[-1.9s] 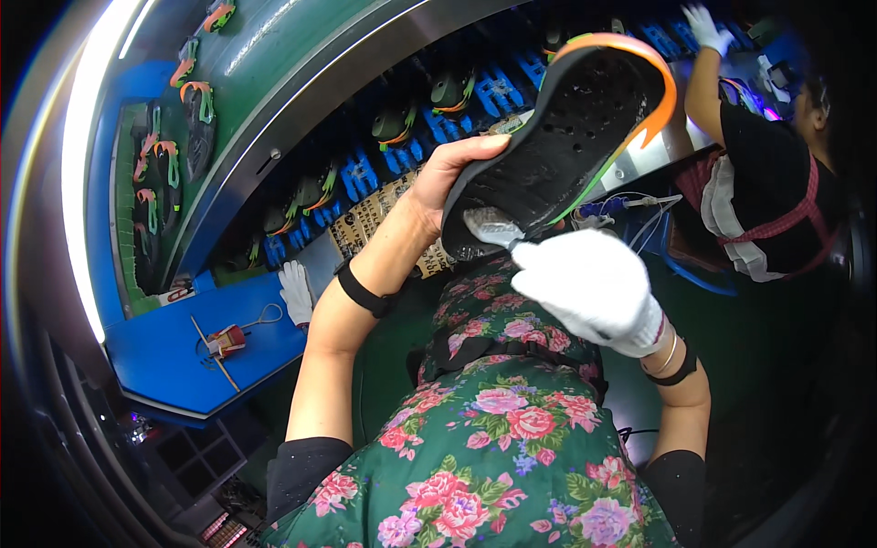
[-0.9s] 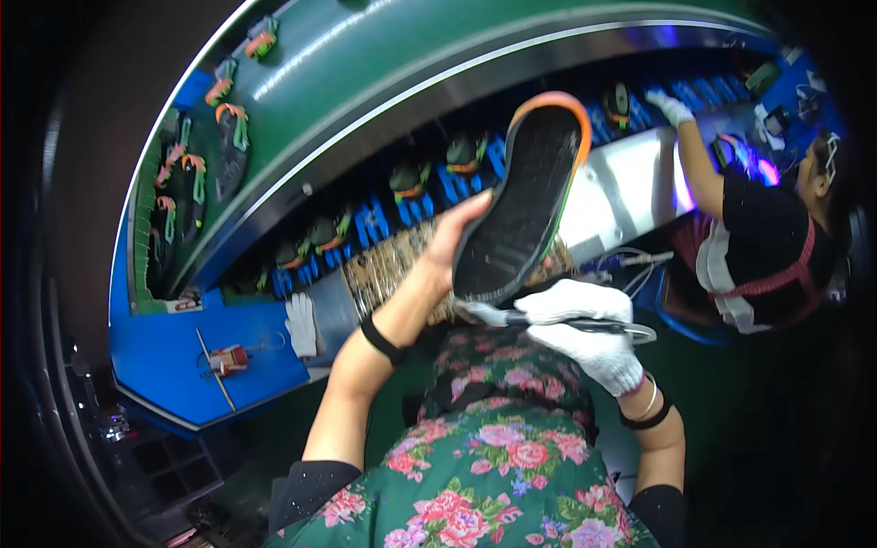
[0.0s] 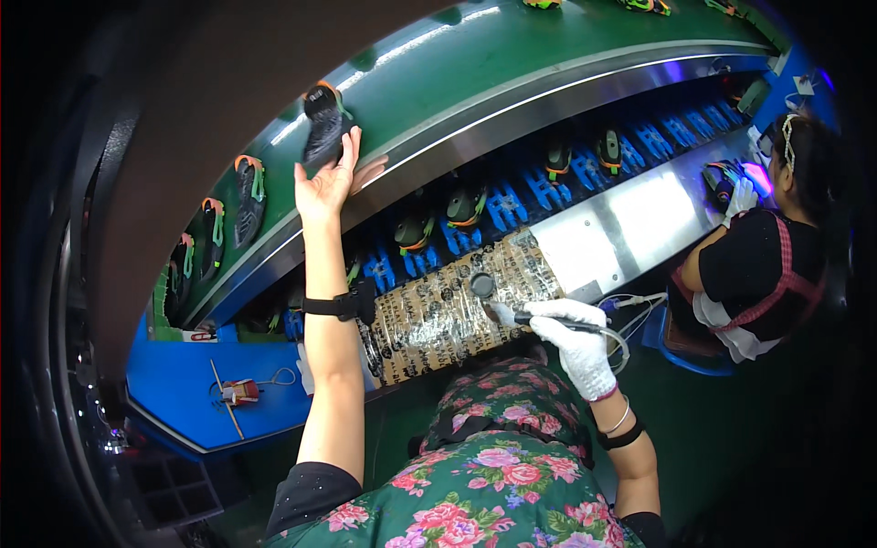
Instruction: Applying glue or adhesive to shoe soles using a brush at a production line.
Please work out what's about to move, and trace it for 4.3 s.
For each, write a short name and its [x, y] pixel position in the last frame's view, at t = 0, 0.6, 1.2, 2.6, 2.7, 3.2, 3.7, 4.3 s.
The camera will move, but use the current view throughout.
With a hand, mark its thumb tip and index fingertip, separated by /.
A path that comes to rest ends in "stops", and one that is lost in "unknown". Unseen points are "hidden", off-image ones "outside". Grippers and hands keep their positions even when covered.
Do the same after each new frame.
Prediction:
black shoe sole with orange and green trim: hidden outside [541, 2] [496, 281] [500, 282] [502, 305] [504, 320] [505, 306]
glue brush with black handle and tube: [532, 321] [539, 318] [575, 333] [531, 286] [523, 289] [523, 260] [528, 283] [514, 317]
left hand: [293, 156]/[334, 128] [447, 71]/[471, 77] [539, 13]/[526, 6] [494, 324]/[510, 289] [483, 331]/[503, 284] [440, 295]/[516, 273] [446, 314]/[513, 283] [454, 311]/[500, 278]
right hand: [537, 324]/[534, 309] [542, 321]/[541, 308] [574, 334]/[575, 325] [545, 300]/[542, 271] [533, 306]/[533, 280] [531, 304]/[523, 280] [539, 328]/[535, 306] [532, 359]/[517, 328]

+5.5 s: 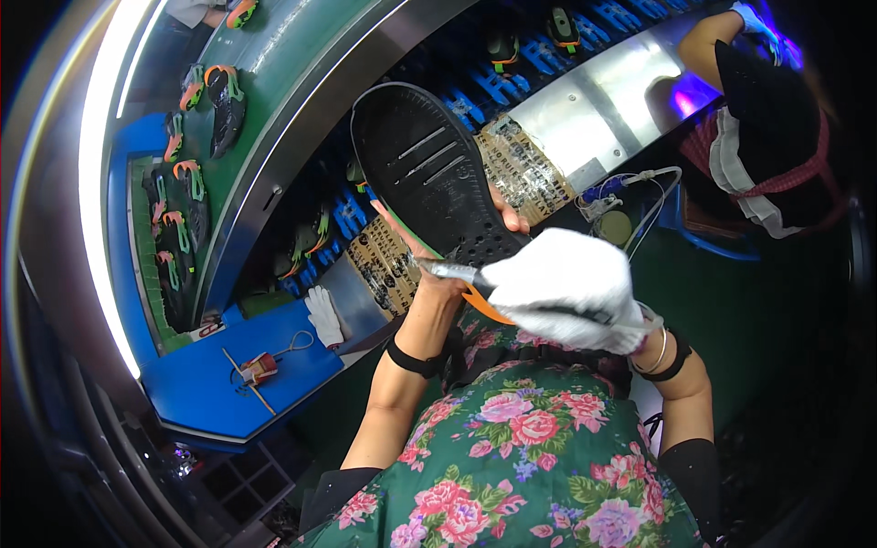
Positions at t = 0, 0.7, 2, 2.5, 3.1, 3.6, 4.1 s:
black shoe sole with orange and green trim: [436, 195] [433, 177] [426, 155] [447, 152] [449, 160] [466, 155] [530, 175]
glue brush with black handle and tube: [489, 281] [522, 263] [529, 276] [527, 283] [539, 294] [539, 267] [531, 313]
left hand: [367, 203]/[489, 193] [354, 193]/[482, 168] [390, 174]/[478, 165] [347, 182]/[490, 144] [350, 183]/[499, 158] [356, 157]/[508, 141] [453, 139]/[539, 149]
right hand: [514, 308]/[503, 296] [534, 296]/[527, 280] [541, 306]/[535, 287] [540, 322]/[522, 309] [555, 305]/[556, 290] [551, 295]/[547, 284] [554, 336]/[538, 325]

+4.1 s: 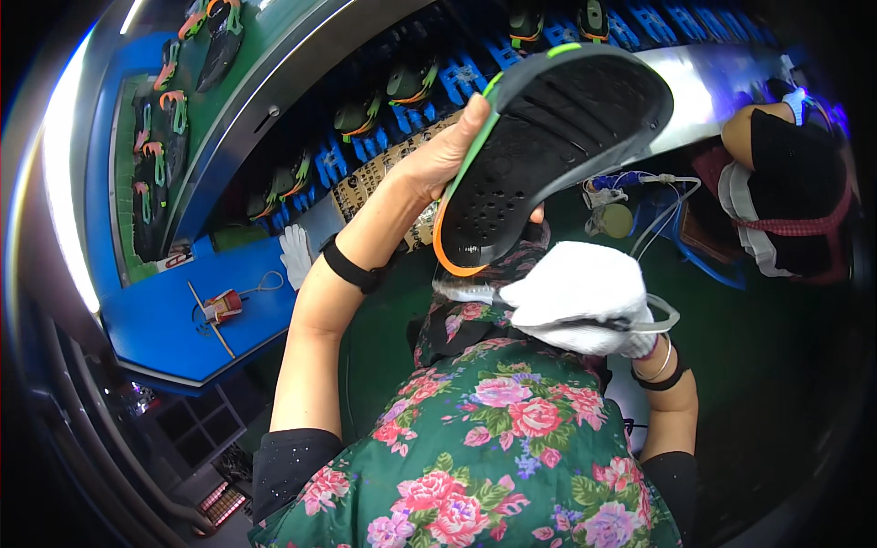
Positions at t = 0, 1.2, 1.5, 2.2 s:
black shoe sole with orange and green trim: [537, 148] [529, 169] [510, 156] [528, 160]
glue brush with black handle and tube: [510, 297] [567, 195] [571, 184] [542, 132]
left hand: [459, 93]/[551, 123] [499, 169]/[539, 174] [451, 168]/[516, 155] [470, 159]/[551, 153]
right hand: [530, 326]/[515, 314] [576, 215]/[576, 195] [574, 214]/[576, 191] [561, 194]/[549, 147]

